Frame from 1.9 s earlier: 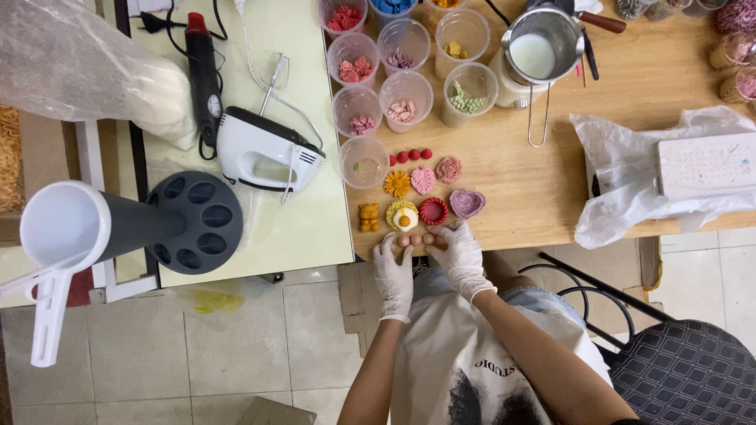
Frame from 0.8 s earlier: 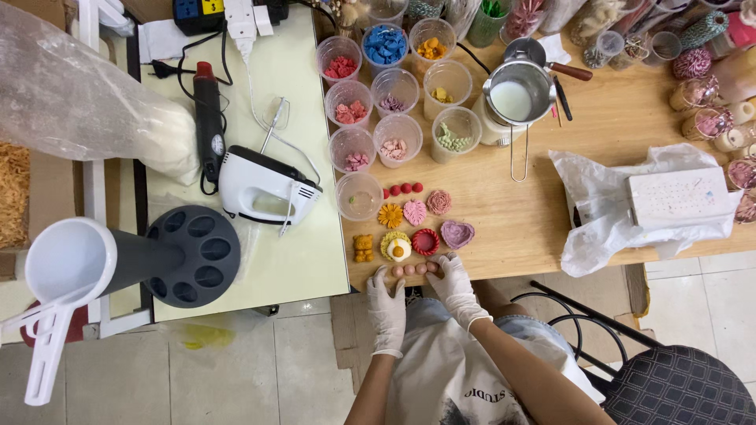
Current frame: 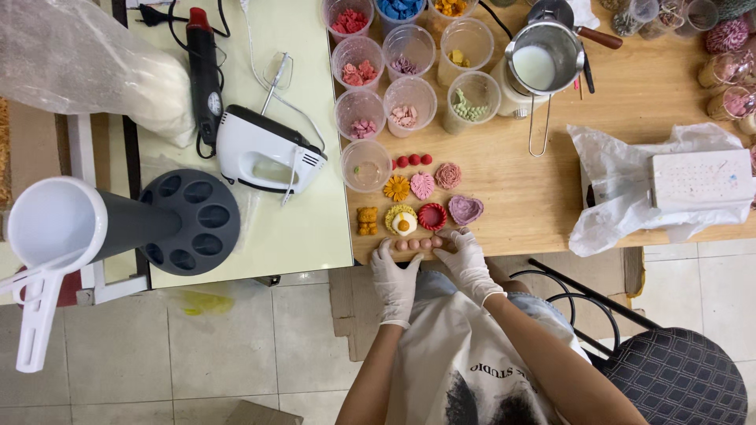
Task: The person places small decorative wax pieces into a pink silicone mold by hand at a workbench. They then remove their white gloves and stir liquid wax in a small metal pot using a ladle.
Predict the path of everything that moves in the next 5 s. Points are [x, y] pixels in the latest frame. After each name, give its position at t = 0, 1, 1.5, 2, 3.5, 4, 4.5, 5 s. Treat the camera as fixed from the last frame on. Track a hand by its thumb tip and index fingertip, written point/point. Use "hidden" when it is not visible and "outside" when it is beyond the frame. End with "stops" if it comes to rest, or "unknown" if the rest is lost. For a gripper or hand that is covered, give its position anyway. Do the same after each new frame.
purple heart-shaped wax piece: [465, 210] [465, 210] [462, 208] [457, 208] [450, 191] [444, 189] [450, 186] [450, 186]
orange wax teddy bear: [367, 221] [367, 221] [367, 221] [367, 221] [367, 221] [367, 221] [363, 214] [473, 220]
pink wax rose: [448, 175] [448, 175] [448, 175] [446, 173] [443, 158] stops
left hand: [422, 256]/[390, 240] [383, 254]/[364, 238] [384, 232]/[349, 213] [385, 234]/[348, 219] [391, 266]/[358, 254] [381, 243]/[352, 227] [372, 225]/[344, 208] [485, 241]/[456, 202]
right hand: [436, 253]/[441, 238] [463, 236]/[492, 199] [468, 228]/[471, 187] [445, 191]/[446, 157] [451, 208]/[450, 165] [451, 207]/[444, 163] [489, 222]/[491, 178] [471, 233]/[463, 227]

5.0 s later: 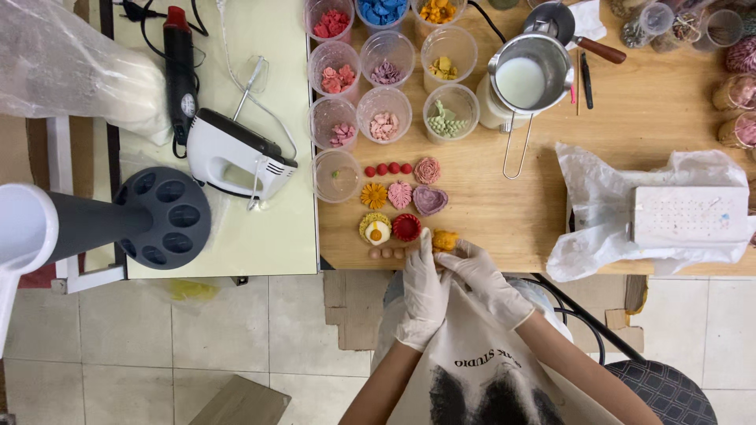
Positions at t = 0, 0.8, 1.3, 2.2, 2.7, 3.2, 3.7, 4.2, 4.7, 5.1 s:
white latex glove: hidden hidden hidden [640, 241] [737, 221] outside outside outside [719, 215] outside
left hand: [451, 265]/[423, 225] [395, 289]/[367, 265] [562, 369]/[557, 331] [628, 215]/[637, 220] [713, 193]/[711, 198] outside outside outside outside outside/[744, 183]
right hand: [440, 254]/[436, 246] [426, 248]/[440, 221] [548, 259]/[521, 247] [640, 240]/[629, 210] outside/[741, 186] outside outside outside/[751, 200] outside/[696, 195] outside/[683, 173]

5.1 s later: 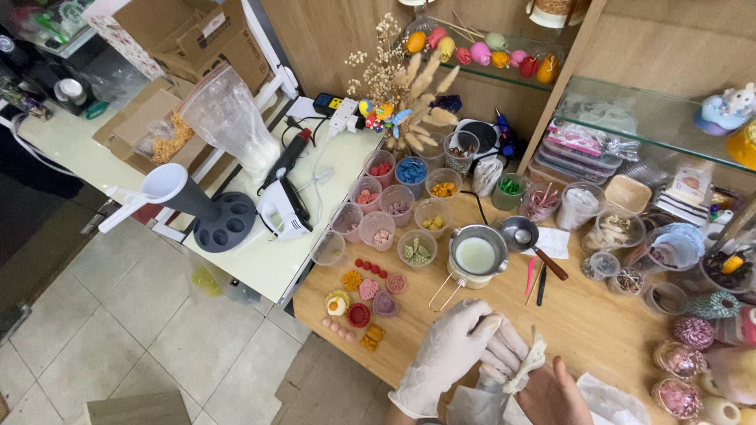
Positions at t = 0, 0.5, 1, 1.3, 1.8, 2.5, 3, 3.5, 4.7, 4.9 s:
white latex glove: [510, 358] [536, 368] [523, 369] [533, 371] [545, 372] [549, 374] [492, 330] [465, 323] [414, 389] [422, 412]
left hand: [496, 322]/[488, 322] [511, 329]/[507, 332] [509, 327]/[500, 331] [527, 360]/[522, 359] [543, 375]/[536, 370] [567, 352]/[567, 340] [521, 303]/[527, 304] [482, 277]/[486, 302] [404, 334]/[410, 354] [438, 377]/[431, 402]
right hand: [560, 355]/[499, 328] [611, 392]/[543, 342] [612, 401]/[536, 360] [639, 409]/[557, 358] [656, 419]/[579, 361] [546, 385]/[543, 362] [621, 397]/[618, 369] [615, 391]/[614, 387] [493, 384]/[463, 378] [446, 391]/[427, 353]

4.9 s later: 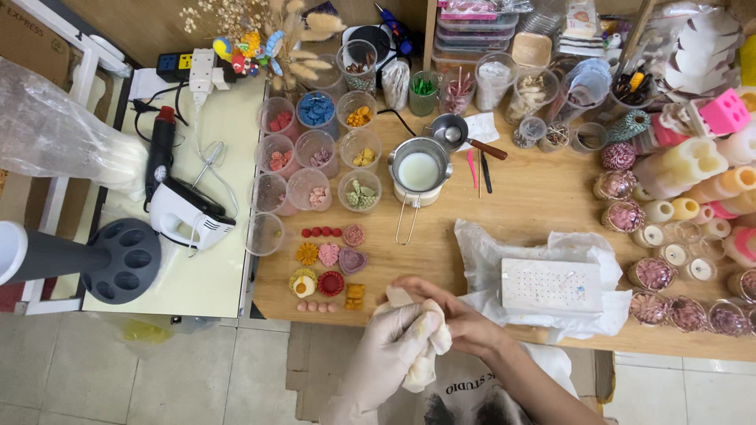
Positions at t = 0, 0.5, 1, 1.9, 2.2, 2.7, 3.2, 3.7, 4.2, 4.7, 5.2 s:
white latex glove: [425, 342] [428, 365] [399, 326] [414, 270] stops
white latex glove: hidden hidden hidden hidden [449, 269] [507, 289] [528, 284] [532, 285] [553, 263] [540, 255] [511, 256]
left hand: [435, 319]/[438, 343] [420, 353]/[428, 364] [348, 311]/[332, 307] [327, 259]/[358, 237] [432, 228]/[463, 219] [499, 256]/[512, 250] [539, 273]/[516, 250] [590, 307]/[533, 238] [521, 240]/[559, 214] [495, 242]/[543, 196] [530, 254]/[514, 206]
right hand: [448, 327]/[410, 296] [433, 335]/[399, 302] [424, 330]/[429, 322] [387, 353]/[398, 312] [450, 317]/[452, 310] [526, 304]/[525, 265] [543, 274]/[543, 257] [546, 280]/[552, 256] [557, 303]/[575, 263] [551, 296]/[556, 288] [541, 293]/[550, 285]

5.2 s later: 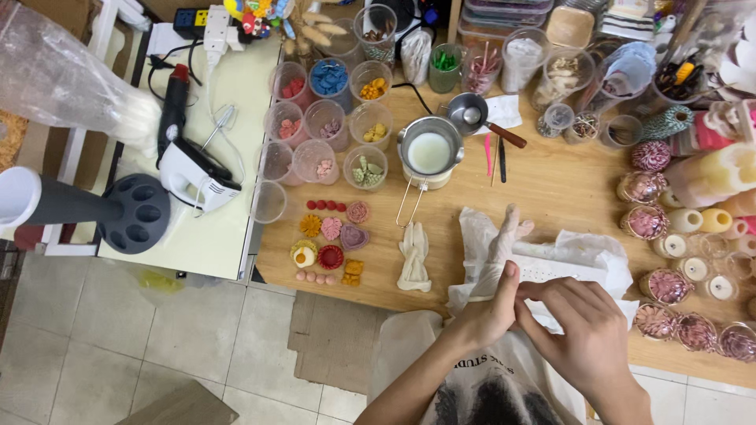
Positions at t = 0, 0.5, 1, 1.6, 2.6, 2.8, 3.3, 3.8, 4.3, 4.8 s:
white latex glove: [496, 260] [521, 287] [493, 308] [463, 313] [468, 305] [472, 307] [486, 299] [501, 295] [544, 292] [525, 287]
left hand: [507, 263]/[506, 208] [513, 280]/[529, 270] [447, 265]/[528, 274] [411, 292]/[475, 275] [399, 311]/[454, 277] [405, 312]/[459, 282] [399, 303]/[482, 239] [442, 276]/[529, 235] [489, 264]/[571, 253] [504, 319]/[521, 282]
right hand: [521, 302]/[531, 295] [561, 277]/[559, 265] [551, 261]/[546, 262] [501, 271]/[496, 286] [505, 269]/[507, 288] [531, 256]/[545, 287] [530, 293]/[518, 301] [557, 294]/[567, 300] [601, 328]/[581, 273] [586, 248]/[572, 252]

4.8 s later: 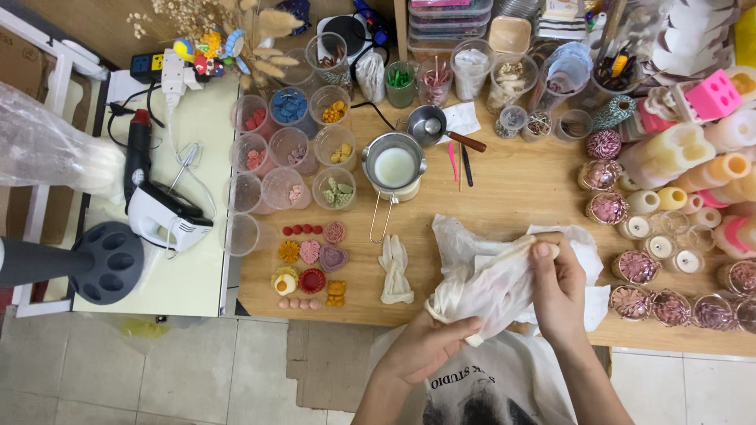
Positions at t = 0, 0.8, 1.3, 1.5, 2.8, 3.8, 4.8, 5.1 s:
white latex glove: [490, 289] [470, 314] [468, 323] [512, 285] [639, 181] [420, 302] [398, 266] [398, 266]
thin pink and black craft tools: [461, 164] [461, 164] [461, 164] [461, 164] [461, 164] [461, 164] [450, 160] [451, 177]
left hand: [470, 324]/[486, 285] [450, 332]/[461, 324] [457, 341]/[457, 306] [427, 306]/[434, 302] [444, 286]/[417, 232] [383, 333]/[384, 328] [423, 322]/[413, 318] [428, 312]/[418, 307]
right hand: [541, 243]/[531, 248] [452, 280]/[465, 290] [446, 314]/[452, 310] [533, 250]/[536, 250] [568, 204]/[579, 206] [395, 286]/[401, 284] [447, 171]/[464, 164] [460, 178]/[460, 173]

